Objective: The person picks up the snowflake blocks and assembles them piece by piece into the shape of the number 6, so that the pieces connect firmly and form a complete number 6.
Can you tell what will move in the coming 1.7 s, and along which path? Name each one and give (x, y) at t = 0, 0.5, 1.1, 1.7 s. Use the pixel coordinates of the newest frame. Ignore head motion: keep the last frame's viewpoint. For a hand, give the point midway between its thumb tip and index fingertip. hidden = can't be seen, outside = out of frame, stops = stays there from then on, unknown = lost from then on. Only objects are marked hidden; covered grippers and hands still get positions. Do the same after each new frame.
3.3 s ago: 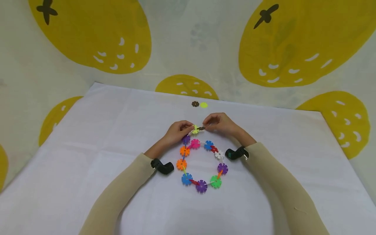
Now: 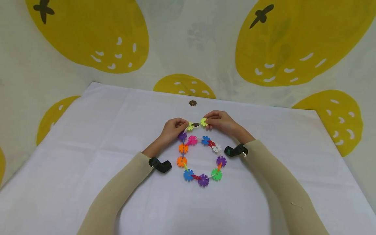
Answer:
neon yellow snowflake block: (204, 122) (201, 125) (200, 126) (195, 129)
right hand: (209, 120) (206, 123) (204, 123) (199, 126)

